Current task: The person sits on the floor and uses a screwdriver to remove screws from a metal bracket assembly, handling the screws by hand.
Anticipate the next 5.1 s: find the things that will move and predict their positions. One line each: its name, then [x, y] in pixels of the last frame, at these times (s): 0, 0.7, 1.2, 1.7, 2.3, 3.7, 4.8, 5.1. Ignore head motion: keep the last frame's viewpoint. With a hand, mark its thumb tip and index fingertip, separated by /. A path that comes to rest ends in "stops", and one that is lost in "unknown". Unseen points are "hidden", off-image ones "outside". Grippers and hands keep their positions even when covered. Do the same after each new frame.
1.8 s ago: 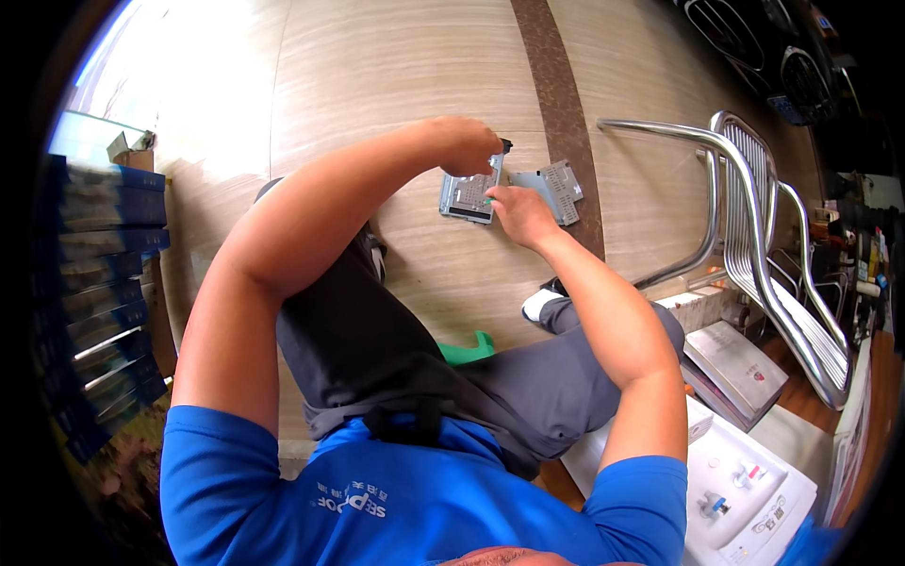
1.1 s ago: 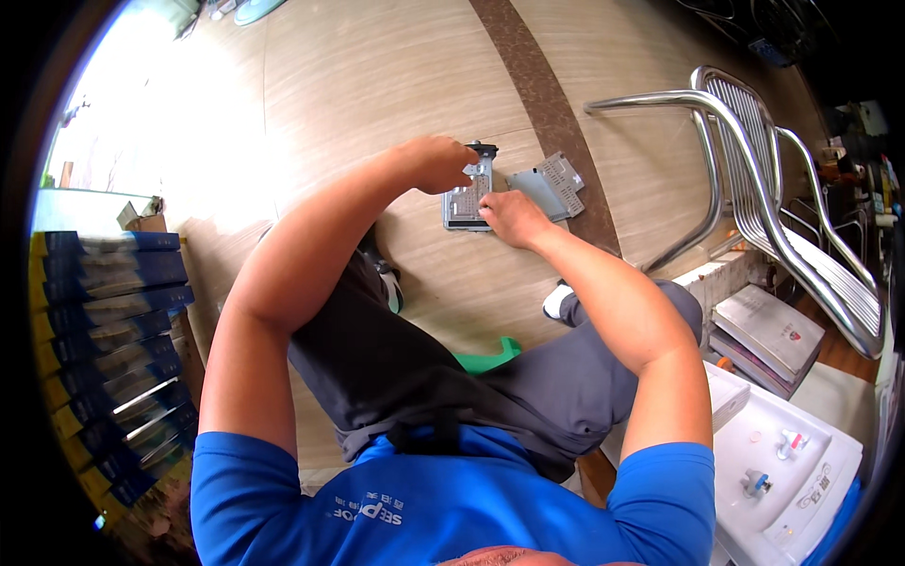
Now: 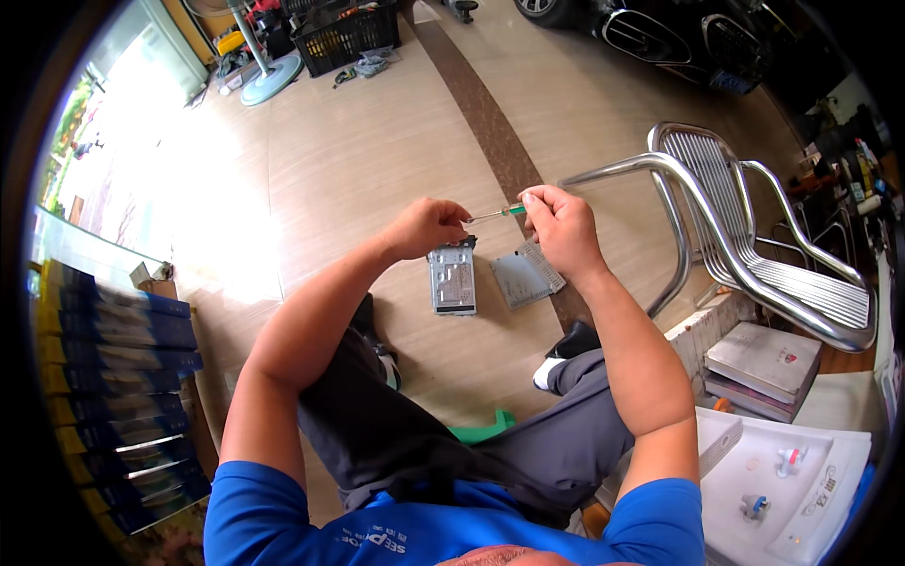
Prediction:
small green-handled screwdriver: [509, 211] [510, 210] [511, 205] [514, 199] [514, 203] [524, 216] [508, 232] [504, 231]
left hand: [460, 234]/[468, 222] [468, 223]/[469, 223] [468, 214]/[468, 217] [465, 205]/[466, 210] [468, 208]/[469, 213] [480, 213]/[482, 217] [489, 240]/[482, 235] [489, 242]/[479, 237]
right hand: [529, 198]/[522, 203] [528, 198]/[522, 202] [522, 204]/[521, 201] [529, 196]/[528, 193] [531, 195]/[530, 194] [527, 207]/[515, 203] [496, 231]/[501, 231] [493, 232]/[497, 231]

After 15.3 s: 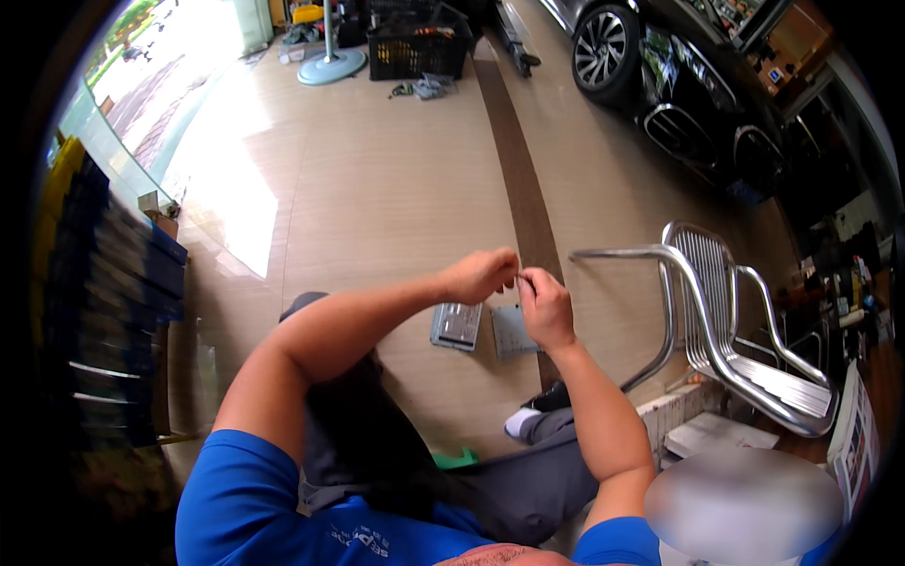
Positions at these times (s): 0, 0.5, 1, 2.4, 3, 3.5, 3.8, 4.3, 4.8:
small green-handled screwdriver: [525, 279] [543, 293] hidden [525, 288] [485, 300] [468, 316] stops
left hand: [513, 271]/[509, 274] [479, 306]/[484, 293] [469, 304]/[476, 289] [462, 283]/[464, 269] stops
right hand: [524, 279]/[524, 275] [537, 293]/[539, 292] [529, 347]/[532, 345] [526, 287]/[526, 282] [481, 306]/[487, 300] [469, 322]/[471, 312] [462, 323]/[467, 312] stops

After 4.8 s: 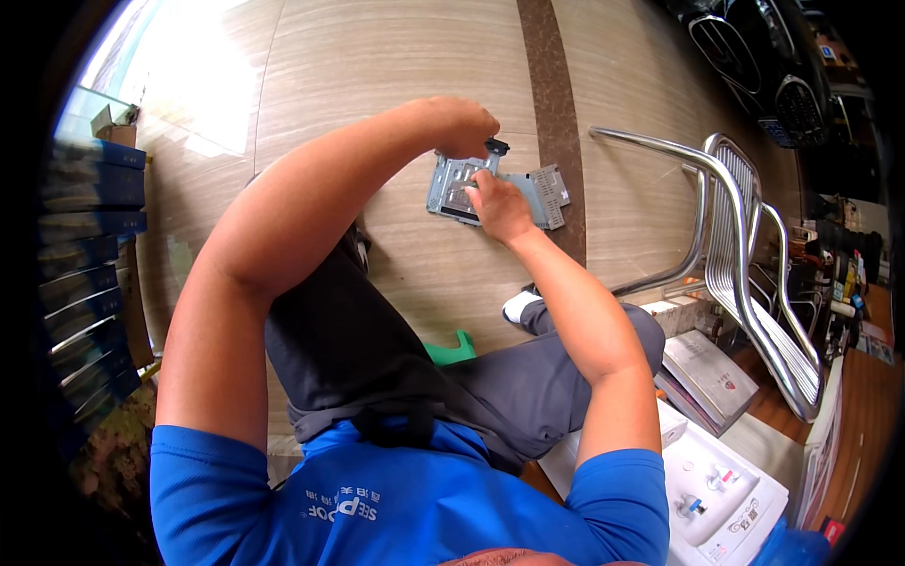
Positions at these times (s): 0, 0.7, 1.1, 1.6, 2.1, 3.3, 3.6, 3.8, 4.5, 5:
small green-handled screwdriver: [471, 184] hidden hidden hidden [458, 170] [466, 178] hidden hidden hidden hidden
left hand: [479, 156]/[478, 138] [479, 158]/[478, 142] [477, 159]/[477, 142] [476, 160]/[478, 143] [423, 170]/[426, 171] [442, 176]/[448, 175] [431, 180]/[429, 162] [445, 191]/[447, 183] [448, 189]/[447, 186] [448, 193]/[447, 191]
right hand: [467, 191]/[478, 182] [468, 195]/[468, 192] [462, 193]/[464, 187] [460, 193]/[468, 189] [451, 173]/[454, 166] [466, 183]/[468, 179] [452, 184]/[454, 184] [461, 195]/[461, 191] [457, 194]/[452, 190] [462, 195]/[471, 193]

